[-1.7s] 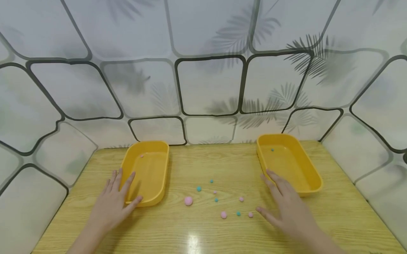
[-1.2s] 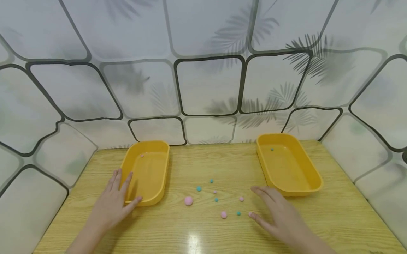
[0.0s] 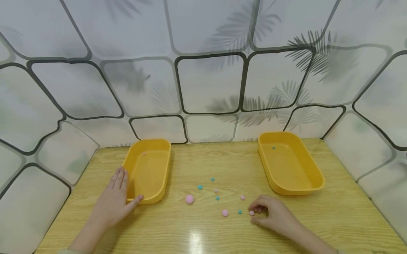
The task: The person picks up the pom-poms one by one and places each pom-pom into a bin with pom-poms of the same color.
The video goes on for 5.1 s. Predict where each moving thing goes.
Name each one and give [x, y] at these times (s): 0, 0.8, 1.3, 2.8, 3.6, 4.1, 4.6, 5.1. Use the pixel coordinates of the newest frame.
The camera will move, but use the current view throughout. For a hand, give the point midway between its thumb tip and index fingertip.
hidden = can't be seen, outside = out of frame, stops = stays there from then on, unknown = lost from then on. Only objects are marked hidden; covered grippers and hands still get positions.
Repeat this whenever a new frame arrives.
small pink pom-pom: [252, 213] [252, 211] [242, 199] [195, 169] [164, 164] [158, 167] [157, 167] [154, 181]
right hand: [249, 215] [249, 212] [241, 200] [194, 169] [164, 164] [157, 167] stops

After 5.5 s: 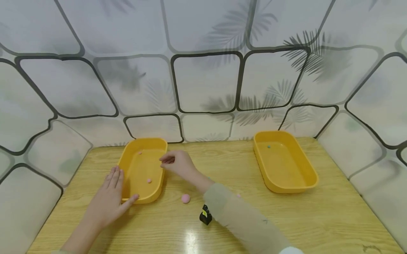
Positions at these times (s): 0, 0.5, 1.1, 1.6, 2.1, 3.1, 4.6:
small pink pom-pom: [239, 195] [239, 195] [239, 195] [239, 195] [239, 195] [238, 195] [207, 172]
right hand: [161, 163] [184, 161] [211, 158] [226, 164] [233, 178] [237, 195] [207, 172]

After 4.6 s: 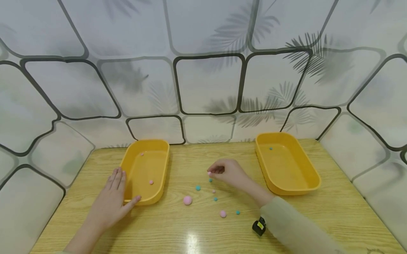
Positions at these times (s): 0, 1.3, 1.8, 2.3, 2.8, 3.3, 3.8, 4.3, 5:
small pink pom-pom: [209, 174] [172, 163] [162, 164] [155, 166] [152, 167] [133, 170] stops
right hand: [208, 173] [172, 164] [162, 164] [155, 165] [151, 168] [154, 167] [155, 165] [169, 159] [193, 160]

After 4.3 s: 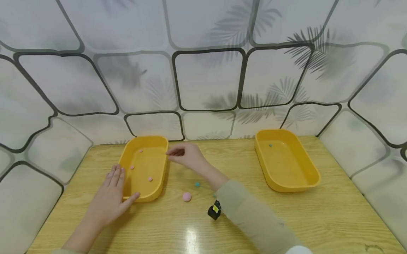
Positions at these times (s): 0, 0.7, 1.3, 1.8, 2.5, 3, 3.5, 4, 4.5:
right hand: [168, 156] [193, 157] [210, 163] [216, 173] [213, 184] stops

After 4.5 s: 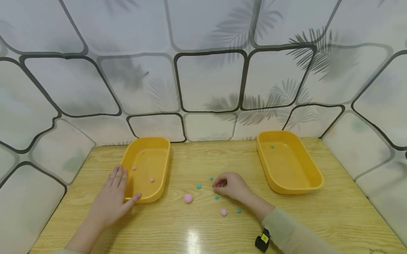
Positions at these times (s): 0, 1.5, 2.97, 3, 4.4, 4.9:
tiny pink pom-pom: [214, 188] [178, 168] [155, 165] [155, 165] [161, 161] [161, 161]
right hand: [213, 188] [178, 168] [155, 165] [155, 165] [181, 160] [197, 166]

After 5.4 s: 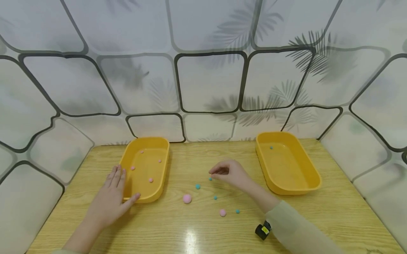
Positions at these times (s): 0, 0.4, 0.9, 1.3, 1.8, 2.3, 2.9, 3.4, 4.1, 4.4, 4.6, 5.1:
medium pink pom-pom: [223, 212] [223, 212] [223, 212] [223, 212] [223, 212] [222, 211] [222, 210] [222, 206] [209, 189] [199, 183] [191, 179] [176, 173]
right hand: [211, 175] [219, 185] [221, 196] [220, 205] [219, 211] [219, 212] [219, 211] [218, 207] [206, 189] [197, 183] [189, 180] [174, 173]

